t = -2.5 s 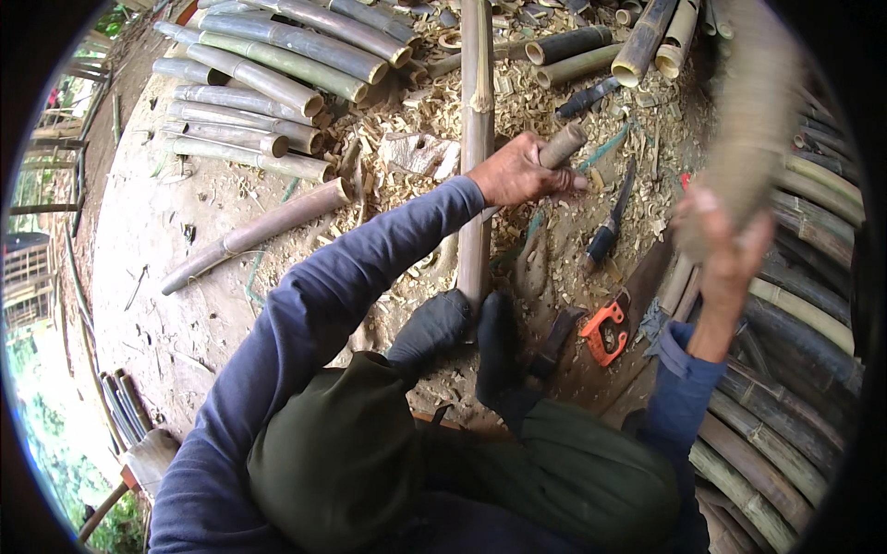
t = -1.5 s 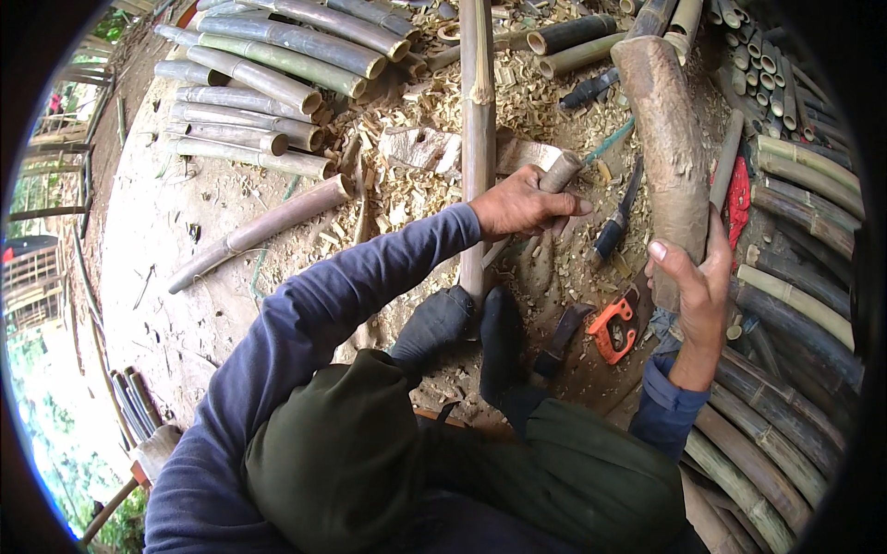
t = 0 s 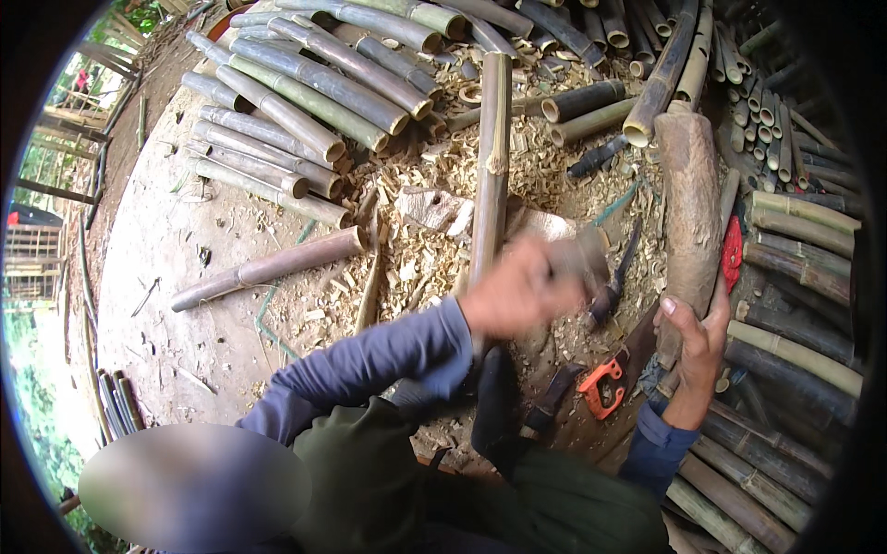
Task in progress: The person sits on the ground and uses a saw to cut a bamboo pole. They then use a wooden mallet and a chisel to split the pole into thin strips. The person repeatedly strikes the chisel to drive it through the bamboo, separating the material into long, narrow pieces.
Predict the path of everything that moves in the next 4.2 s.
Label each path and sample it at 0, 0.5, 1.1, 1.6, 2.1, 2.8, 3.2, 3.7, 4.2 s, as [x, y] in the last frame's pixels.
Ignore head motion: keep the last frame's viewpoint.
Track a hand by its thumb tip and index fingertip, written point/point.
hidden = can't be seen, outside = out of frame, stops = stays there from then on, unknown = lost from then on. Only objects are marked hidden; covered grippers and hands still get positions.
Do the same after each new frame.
thick wooden club mallet: [693, 229] [666, 223] [723, 160] [730, 163] [720, 171] [558, 42] [685, 30] [684, 106] [673, 166]
wooden-handled chisel: [547, 284] [408, 134] [455, 108] [411, 130] [422, 123] [517, 104] [516, 105] [511, 147] [418, 165]
left hand: [585, 302]/[584, 285] [383, 87]/[409, 104] [474, 72]/[472, 85] [395, 82]/[418, 93] [417, 75]/[434, 92] [549, 85]/[542, 88] [559, 91]/[551, 106] [549, 131]/[535, 150] [412, 124]/[413, 140]
right hand: [670, 302]/[687, 254] [657, 289]/[673, 248] [713, 252]/[719, 202] [714, 236]/[708, 208] [704, 240]/[701, 213] [614, 107]/[630, 54] [635, 86]/[660, 40] [686, 201]/[697, 140] [667, 236]/[676, 197]

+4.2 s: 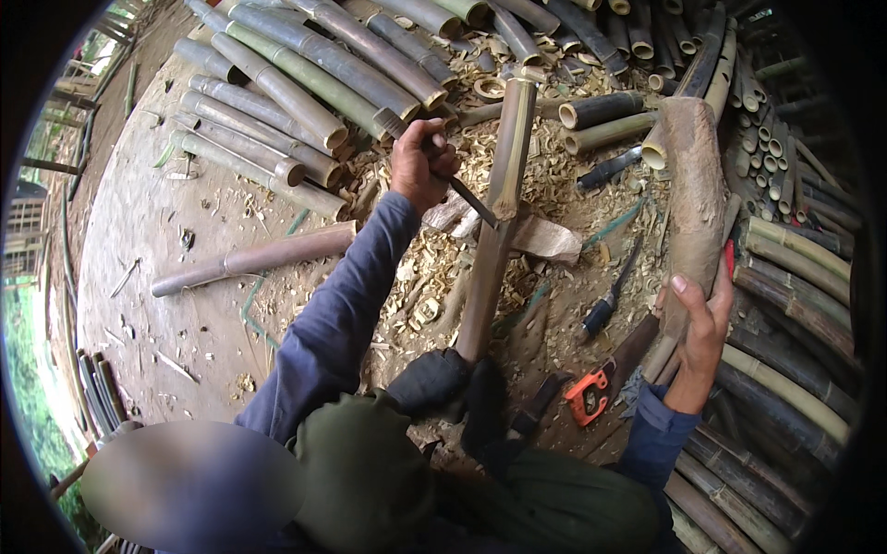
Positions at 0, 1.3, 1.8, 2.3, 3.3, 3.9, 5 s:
thick wooden club mallet: [697, 211] [762, 183] [641, 67] [613, 156] [657, 229] [657, 267] [542, 204]
wooden-handled chisel: [435, 165] [468, 196] [507, 196] [439, 198] [442, 185] [410, 249] [499, 265]
left hand: [434, 119]/[433, 137] [499, 162]/[493, 181] [541, 179]/[530, 201] [454, 160]/[454, 180] [448, 140]/[440, 161] [399, 194]/[408, 224] [534, 244]/[528, 251]
right hand: [681, 280]/[692, 237] [736, 283]/[753, 217] [650, 169]/[657, 49] [629, 249]/[634, 177] [645, 293]/[655, 253] [642, 331]/[663, 284] [588, 296]/[604, 202]

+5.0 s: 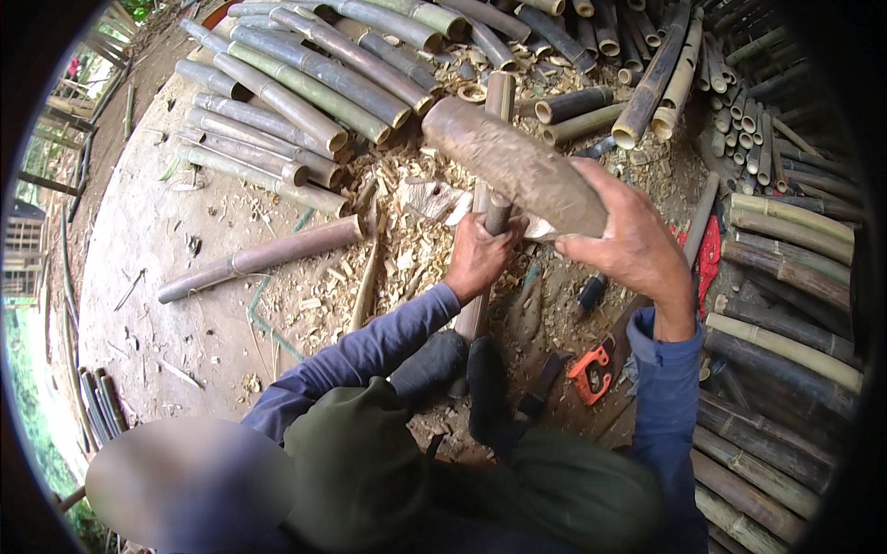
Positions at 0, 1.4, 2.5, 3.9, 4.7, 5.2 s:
thick wooden club mallet: [520, 169] [589, 192] [551, 221] [600, 273] [516, 239] [502, 266]
wooden-handled chisel: [491, 242] [488, 281] [471, 279] [419, 274] [476, 307] [465, 309]
left hand: [520, 220]/[515, 228] [522, 268]/[523, 271] [503, 260]/[500, 271] [426, 233]/[437, 258] [494, 276]/[502, 293] [493, 280]/[496, 286]
right hand: [570, 242]/[574, 165] [590, 294]/[610, 232] [573, 294]/[580, 228] [596, 306]/[601, 280] [565, 328]/[576, 241] [554, 328]/[565, 246]

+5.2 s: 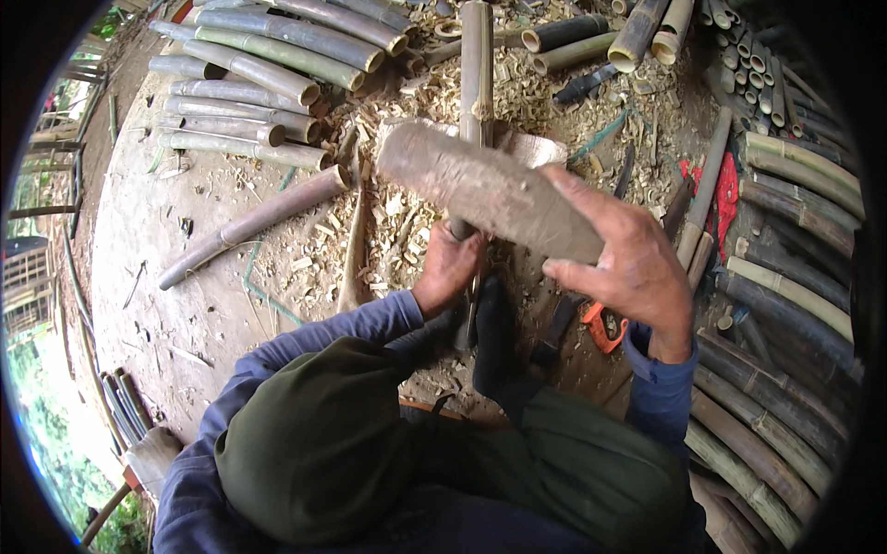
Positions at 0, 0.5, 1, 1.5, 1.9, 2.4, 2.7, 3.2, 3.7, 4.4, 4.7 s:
thick wooden club mallet: [492, 194] [573, 218] [557, 216] [564, 206] [603, 132] [458, 236] [511, 138] [542, 219] stops
wooden-handled chisel: [462, 249] [431, 235] [442, 242] [414, 250] [435, 262] [450, 279] [413, 238] [374, 222] [404, 238] stops
brown bamboo pole with lengthwise split: [475, 141] [475, 141] [475, 141] [475, 141] [475, 141] [475, 141] [475, 141] [475, 141] [475, 141] [459, 144] outside
left hand: [490, 215]/[494, 222] [438, 197]/[434, 213] [454, 206]/[459, 230] [424, 217]/[432, 233] [456, 237]/[459, 257] [461, 258]/[465, 257] [437, 217]/[442, 227] [384, 226]/[373, 222] [396, 240]/[386, 230] [405, 245]/[387, 233] [409, 244]/[392, 232]
right hand: [558, 263]/[564, 167] [569, 254]/[580, 229] [556, 251]/[564, 228] [566, 258]/[573, 217] [602, 271]/[628, 156] [520, 299]/[518, 199] [543, 250]/[568, 169] [482, 263]/[506, 273] [503, 284]/[514, 293] [451, 187]/[485, 166] outside

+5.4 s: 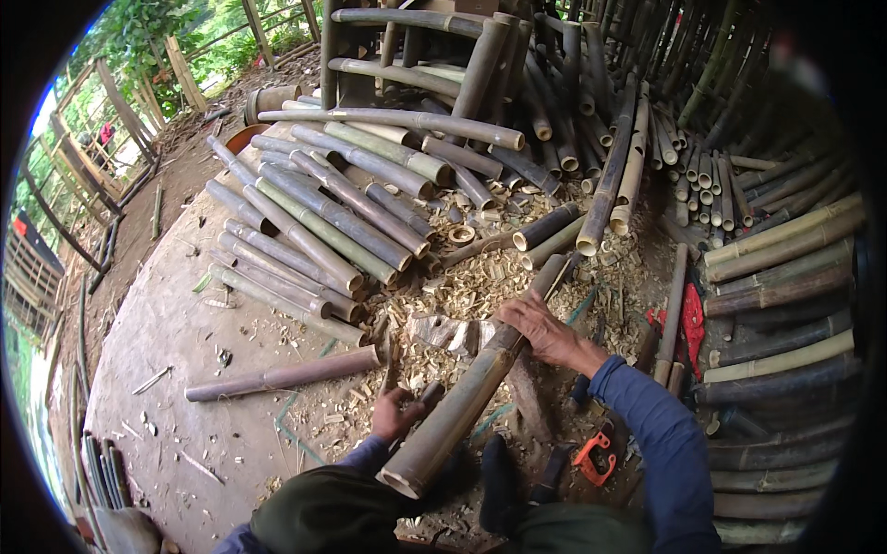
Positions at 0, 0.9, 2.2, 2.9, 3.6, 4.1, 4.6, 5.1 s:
thick wooden club mallet: [528, 395] [524, 383] [571, 373] [578, 376] [683, 294] [679, 273] [622, 317] [609, 330]
wooden-handled chisel: [421, 407] [423, 408] [513, 332] [528, 354] [531, 354] [535, 356] [519, 385] [427, 335]
brown bamboo pole with lengthwise split: [491, 367] [481, 347] stops
left hand: [419, 404]/[409, 397] [493, 412]/[466, 393] [540, 314]/[545, 318] [568, 349]/[551, 361] [561, 357]/[557, 362] [567, 361]/[553, 360] [543, 395]/[547, 386] [409, 293]/[429, 302]
right hand: [528, 338]/[497, 312] [524, 412]/[549, 378] [561, 396]/[571, 380] [571, 399]/[574, 386] [675, 296]/[679, 280] [660, 307]/[667, 279] [619, 354]/[630, 318] [608, 362]/[615, 338]

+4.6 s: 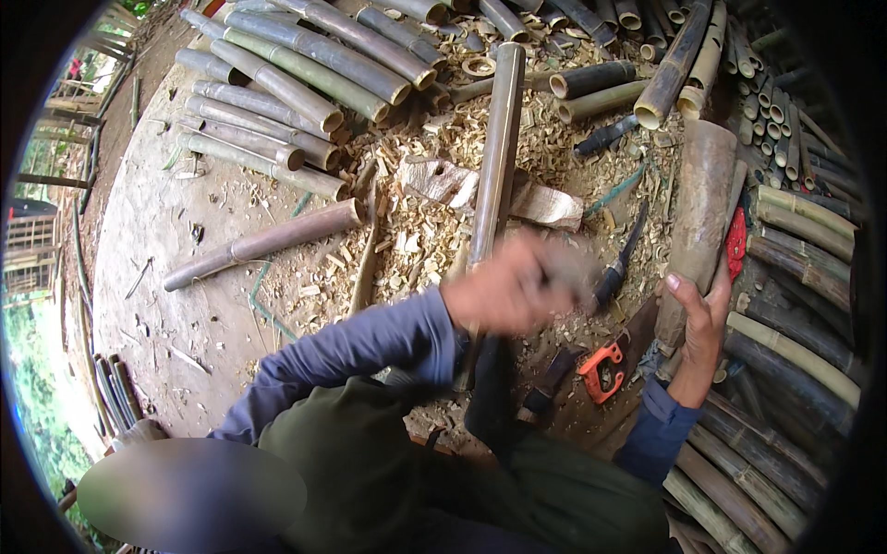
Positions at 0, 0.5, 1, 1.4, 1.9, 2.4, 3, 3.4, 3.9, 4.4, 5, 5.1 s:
thick wooden club mallet: [699, 233] [676, 242] [635, 52] [661, 37] [602, 143] [624, 173] [630, 184] [516, 103] [525, 134] [608, 161] [573, 176] [573, 176]
wooden-handled chisel: [541, 284] [420, 186] [481, 193] [501, 192] [439, 186] [464, 190] [418, 203] [482, 199] [498, 211] [441, 195] [452, 160] [450, 150]
left hand: [571, 308]/[579, 296] [398, 130]/[426, 143] [526, 166]/[517, 163] [550, 172]/[536, 175] [449, 148]/[441, 164] [500, 167]/[486, 186] [413, 151]/[424, 172] [512, 169]/[500, 179] [529, 184]/[524, 195] [441, 152]/[435, 169] [485, 135]/[476, 142] [487, 135]/[474, 140]
right hand: [677, 278]/[696, 231] [660, 281]/[671, 248] [620, 168]/[640, 75] [624, 166]/[636, 44] [618, 206]/[626, 150] [629, 230]/[638, 180] [630, 253]/[650, 192] [594, 202]/[601, 108] [596, 233]/[584, 130] [608, 204]/[614, 173] [531, 150]/[517, 159] [528, 148]/[513, 159]

